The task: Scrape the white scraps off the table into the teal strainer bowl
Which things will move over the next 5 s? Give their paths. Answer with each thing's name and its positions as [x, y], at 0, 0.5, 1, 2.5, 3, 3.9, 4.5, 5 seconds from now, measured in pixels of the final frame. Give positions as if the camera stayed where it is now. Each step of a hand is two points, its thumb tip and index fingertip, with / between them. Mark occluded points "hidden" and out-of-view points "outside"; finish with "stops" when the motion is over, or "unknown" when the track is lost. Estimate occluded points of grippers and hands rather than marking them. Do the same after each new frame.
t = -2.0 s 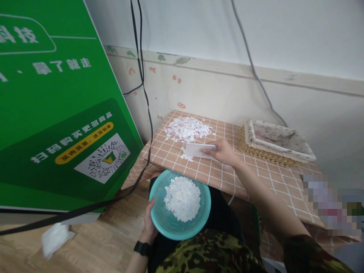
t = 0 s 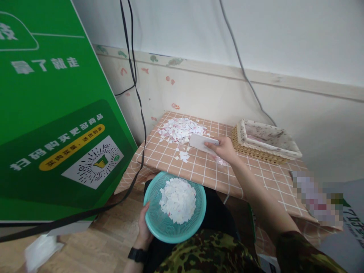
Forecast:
teal strainer bowl: [175, 207] [175, 207] [175, 208] [175, 207] [175, 202] [168, 202] stops
flat white scraper: [204, 143] [199, 149] [203, 146] [200, 161] [197, 170] [187, 149] [186, 160] [196, 146]
small clump of white scraps: [183, 156] [183, 156] [183, 156] [179, 165] [175, 181] hidden hidden hidden
left hand: [150, 203]/[154, 199] [150, 203]/[155, 199] [151, 203]/[155, 199] [151, 203]/[155, 199] [149, 195]/[154, 192] [143, 194]/[148, 190] stops
right hand: [206, 143]/[208, 147] [203, 147]/[207, 152] [206, 147]/[205, 149] [203, 163]/[199, 162] [200, 172]/[194, 169] [191, 151]/[188, 149] [192, 160]/[189, 159] [200, 147]/[199, 148]

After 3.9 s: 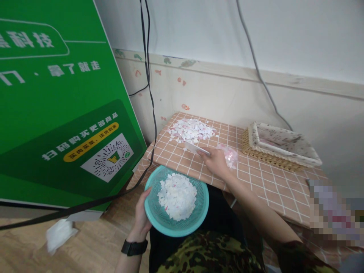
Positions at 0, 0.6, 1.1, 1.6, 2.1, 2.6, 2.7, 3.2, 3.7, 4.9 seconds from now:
teal strainer bowl: [176, 200] [175, 200] [175, 200] [178, 201] [177, 200] [174, 199] [173, 199] [172, 198] [181, 206] [185, 206]
flat white scraper: [197, 149] [196, 160] [206, 147] [212, 149] [198, 165] [210, 157] [206, 158] [188, 170] [208, 148] [197, 142]
left hand: [153, 190]/[157, 187] [150, 190]/[155, 186] [151, 190]/[156, 186] [156, 191]/[160, 188] [153, 189]/[157, 187] [150, 189]/[155, 186] [150, 188]/[154, 185] [149, 187]/[153, 184] [158, 195]/[161, 193] [163, 197]/[166, 195]
right hand: [201, 152]/[197, 150] [202, 161]/[198, 160] [210, 148]/[208, 149] [217, 150]/[215, 150] [203, 169]/[197, 165] [214, 159]/[212, 156] [210, 160]/[206, 157] [194, 170]/[188, 166] [211, 150]/[209, 150] [201, 142]/[199, 144]

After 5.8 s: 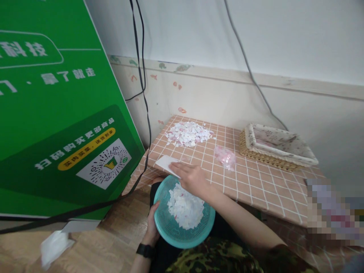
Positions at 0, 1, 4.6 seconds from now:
flat white scraper: [169, 165] [246, 153] [201, 150]
right hand: [181, 174]/[171, 165] [247, 156]/[246, 154] [206, 157]/[205, 159]

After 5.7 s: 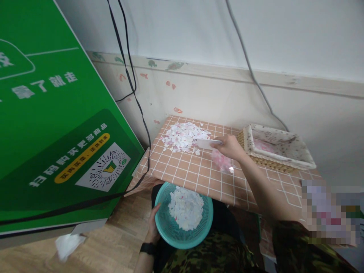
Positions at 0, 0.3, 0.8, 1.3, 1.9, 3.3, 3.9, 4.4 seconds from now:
flat white scraper: [209, 144] [210, 148] [210, 154] [210, 155] [204, 154] [204, 152] [208, 154] [203, 148]
small clump of white scraps: [197, 152] [196, 155] [193, 159] stops
right hand: [214, 144]/[212, 144] [214, 149]/[212, 148] [215, 154]/[214, 156] [214, 156]/[215, 160] [208, 154]/[207, 155] [209, 154]/[206, 152] [213, 156]/[210, 155] [208, 149]/[205, 147]

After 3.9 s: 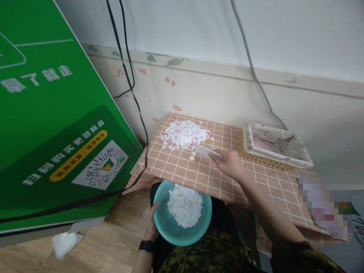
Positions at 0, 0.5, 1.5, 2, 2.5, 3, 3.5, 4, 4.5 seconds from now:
flat white scraper: [208, 152] [203, 146] [207, 147] [203, 152] [204, 153] [199, 158] [204, 159] [203, 173] [201, 178]
small clump of white scraps: [192, 156] [192, 157] [192, 157] [191, 159] [189, 163] [189, 163] [189, 163] [187, 168] [183, 168]
right hand: [212, 155]/[210, 153] [207, 148]/[205, 145] [211, 148]/[209, 149] [208, 152]/[207, 154] [208, 154]/[206, 154] [203, 160]/[201, 160] [208, 161]/[205, 160] [207, 177]/[203, 173] [205, 185]/[200, 178]

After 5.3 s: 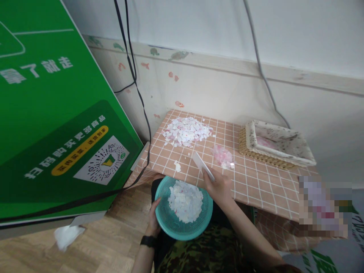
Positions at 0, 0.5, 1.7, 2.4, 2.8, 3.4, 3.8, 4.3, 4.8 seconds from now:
teal strainer bowl: [184, 207] [183, 208] [176, 206] stops
flat white scraper: [202, 166] [206, 152] [199, 150] [196, 149] [196, 148] [193, 145] [191, 142] [193, 143] [193, 139]
left hand: [160, 199]/[164, 197] [161, 198]/[166, 196] [153, 198]/[156, 196] stops
right hand: [206, 172]/[204, 167] [210, 157]/[207, 154] [203, 153]/[199, 150] [201, 153]/[197, 150] [200, 151]/[196, 150] [198, 146]/[193, 146] [197, 143]/[192, 143] [199, 142]/[197, 143] [198, 141]/[196, 142]

